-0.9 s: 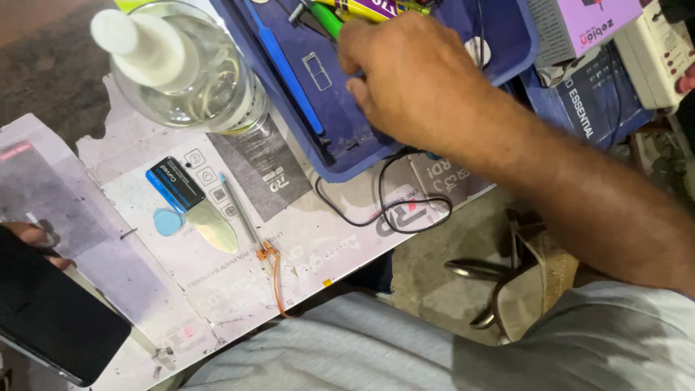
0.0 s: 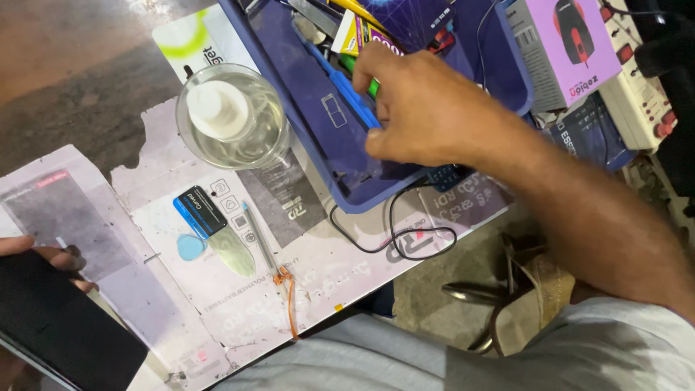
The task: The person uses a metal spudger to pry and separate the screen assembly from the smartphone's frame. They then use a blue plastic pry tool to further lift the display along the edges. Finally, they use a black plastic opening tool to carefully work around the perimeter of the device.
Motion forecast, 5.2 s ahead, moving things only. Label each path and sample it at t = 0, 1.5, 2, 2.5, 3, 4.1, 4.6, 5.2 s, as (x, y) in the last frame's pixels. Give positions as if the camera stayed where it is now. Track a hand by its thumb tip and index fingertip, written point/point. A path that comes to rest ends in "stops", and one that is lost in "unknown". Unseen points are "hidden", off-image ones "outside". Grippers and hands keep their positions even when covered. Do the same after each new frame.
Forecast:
black smartphone: (63, 324) (82, 319) (87, 320) (85, 329) (97, 325) (71, 365) (77, 365) (72, 357)
flat metal spudger: hidden (334, 32) (364, 34) (367, 38) (380, 55) outside outside (113, 386)
green pen-shaped tool: (364, 78) (373, 153) stops
yellow and purple glue tube: (369, 41) hidden hidden hidden hidden (218, 298) stops
left hand: (29, 262)/(58, 267) (8, 288)/(56, 241) (17, 289)/(64, 242) (11, 301)/(57, 249) (11, 304)/(59, 260) (22, 355)/(14, 298) (36, 353)/(14, 295) (28, 345)/(8, 308)
right hand: (376, 139)/(370, 91) (352, 99)/(366, 75) (382, 101)/(385, 85) (398, 91)/(405, 81) (399, 110)/(396, 94) (87, 385)/(88, 364) outside (94, 383)/(93, 378)

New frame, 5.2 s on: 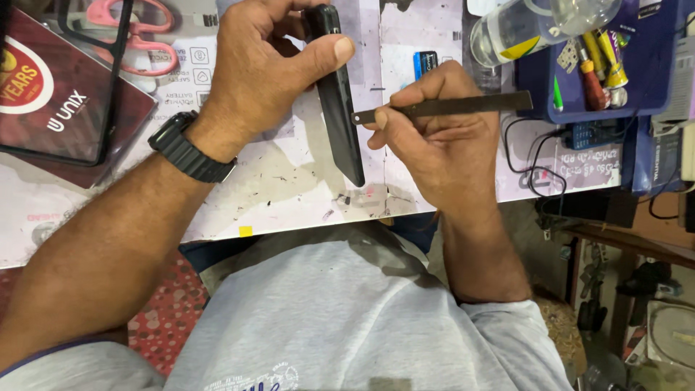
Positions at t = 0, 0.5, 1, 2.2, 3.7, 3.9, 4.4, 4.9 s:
flat metal spudger: (443, 108) (451, 102) (397, 66) (408, 44) (417, 135) (412, 143) (418, 145) (423, 146)
left hand: (340, 56)/(325, 20) (344, 62)/(336, 12) (343, 59)/(333, 7) (344, 75)/outside (329, 45)/(317, 25) (328, 49)/(318, 23) (332, 43)/(315, 27) (334, 45)/(321, 38)
right hand: (384, 113)/(402, 103) (388, 110)/(404, 95) (340, 113)/(342, 65) (354, 106)/(351, 15) (363, 129)/(367, 115) (364, 129)/(364, 118) (378, 128)/(374, 122) (375, 134)/(375, 127)

